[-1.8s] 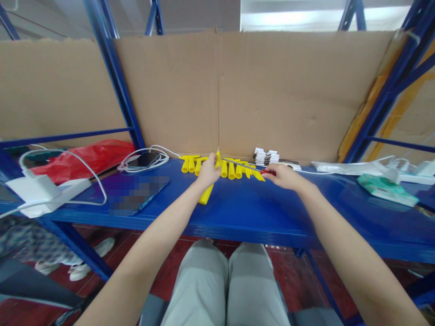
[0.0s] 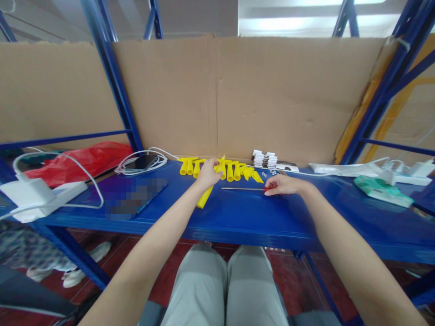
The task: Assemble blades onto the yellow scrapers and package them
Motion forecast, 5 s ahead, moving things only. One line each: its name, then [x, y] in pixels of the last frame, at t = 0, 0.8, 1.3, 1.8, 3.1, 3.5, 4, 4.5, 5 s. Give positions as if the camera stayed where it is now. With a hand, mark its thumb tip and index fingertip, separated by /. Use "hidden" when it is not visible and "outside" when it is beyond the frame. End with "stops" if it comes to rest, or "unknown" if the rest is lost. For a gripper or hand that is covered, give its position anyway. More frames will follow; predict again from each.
yellow scraper: [209, 187] [227, 174] [229, 175] [229, 173] [229, 174] [230, 173] [219, 159] [224, 161] [226, 160]
black and white card sleeve: [287, 168] [287, 168] [287, 168] hidden [288, 149] [255, 146] [241, 160] [230, 168] [232, 166]
left hand: [220, 171]/[219, 165] [230, 166]/[229, 160] [233, 168]/[231, 162] [224, 161]/[222, 157] [230, 169]/[225, 174] [233, 171]/[234, 172] [224, 161]/[224, 162] [232, 161]/[237, 162] [228, 166]/[232, 164]
right hand: [264, 195]/[266, 193] [266, 180]/[267, 180] [296, 168]/[297, 170] unknown

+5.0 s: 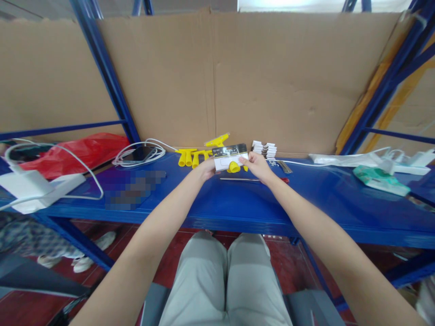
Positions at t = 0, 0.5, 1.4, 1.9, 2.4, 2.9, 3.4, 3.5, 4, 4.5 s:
yellow scraper: [224, 151] [223, 151] [238, 146] [235, 147] [230, 150] [228, 165] [221, 171] [221, 172] [233, 181] [239, 180]
black and white card sleeve: [230, 157] [231, 155] [241, 152] [237, 152] [235, 154] [224, 153] [214, 152] [212, 152] [227, 153] [226, 153]
left hand: [226, 157]/[231, 155] [233, 157]/[233, 159] [233, 150]/[237, 156] [238, 155]/[241, 157] [235, 154]/[234, 153] [224, 155]/[224, 153] [214, 152]/[213, 150] [213, 152]/[211, 149] [227, 154]/[228, 154] [225, 151]/[226, 151]
right hand: [236, 157]/[249, 162] [236, 155]/[243, 156] [239, 156]/[245, 151] [237, 158]/[245, 148] [233, 159]/[247, 145] [226, 169]/[237, 155] [221, 180]/[223, 162] [220, 181]/[221, 159] [226, 171]/[231, 151] [228, 171]/[231, 149]

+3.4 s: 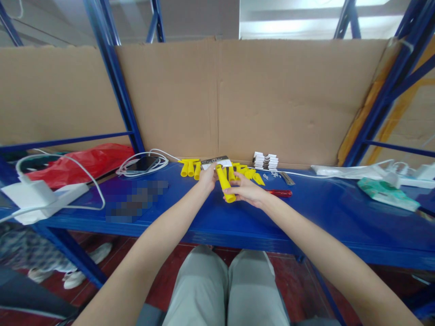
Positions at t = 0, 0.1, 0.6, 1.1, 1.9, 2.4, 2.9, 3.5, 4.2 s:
yellow scraper: [224, 182] [223, 182] [236, 192] [242, 191] [297, 161] [351, 180] [347, 180] [350, 179] [355, 179]
black and white card sleeve: [216, 163] [215, 163] [230, 164] [229, 164] [287, 140] [344, 165] [337, 164] [336, 165] [332, 166]
left hand: [217, 162]/[216, 161] [216, 162]/[214, 160] [229, 165]/[230, 165] [227, 162]/[228, 162] [236, 160]/[235, 163] [241, 175]/[240, 170] [248, 187]/[251, 178] [250, 193]/[254, 183] [250, 194]/[256, 187]
right hand: [223, 191]/[225, 173] [223, 193]/[224, 170] [229, 183]/[234, 162] [230, 182]/[234, 160] [287, 157]/[287, 147] [338, 175]/[342, 172] [335, 175]/[339, 169] [337, 171]/[335, 170] [335, 169]/[332, 167]

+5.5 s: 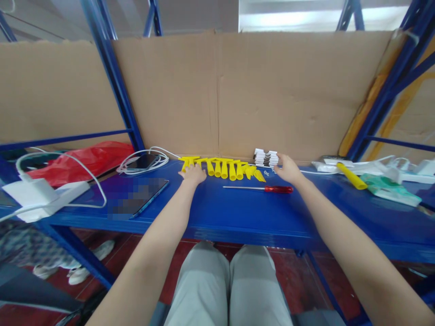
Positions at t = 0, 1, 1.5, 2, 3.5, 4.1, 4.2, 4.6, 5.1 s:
red-handled screwdriver: [259, 188] [259, 188] [259, 188] [259, 188] [285, 183] stops
yellow scraper: [191, 165] [192, 164] [193, 164] [194, 162] [221, 155] [228, 168] [228, 168] [232, 174] [231, 177]
left hand: [204, 169]/[199, 166] [198, 167]/[193, 164] [200, 167]/[195, 163] [193, 160]/[189, 157] [222, 160]/[221, 162] [225, 175]/[228, 169] [228, 176]/[231, 168] [234, 180]/[236, 174] [233, 182]/[236, 173]
right hand: [275, 165]/[273, 154] [273, 167]/[272, 156] [273, 167]/[273, 155] [273, 168]/[270, 162] [293, 185]/[292, 186] [291, 178]/[289, 182] [293, 176]/[291, 179] [286, 173]/[295, 176] [284, 172]/[295, 175]

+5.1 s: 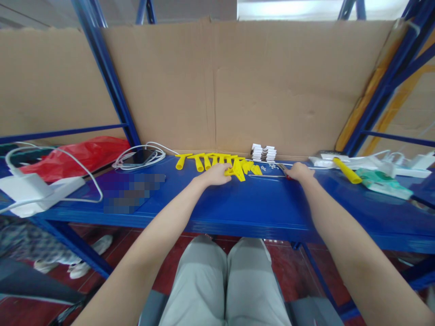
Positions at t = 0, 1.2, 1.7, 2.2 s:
metal scraper blade: hidden [290, 164] [290, 160] [289, 155]
right hand: [281, 167]/[291, 170] [299, 167]/[295, 167] unknown

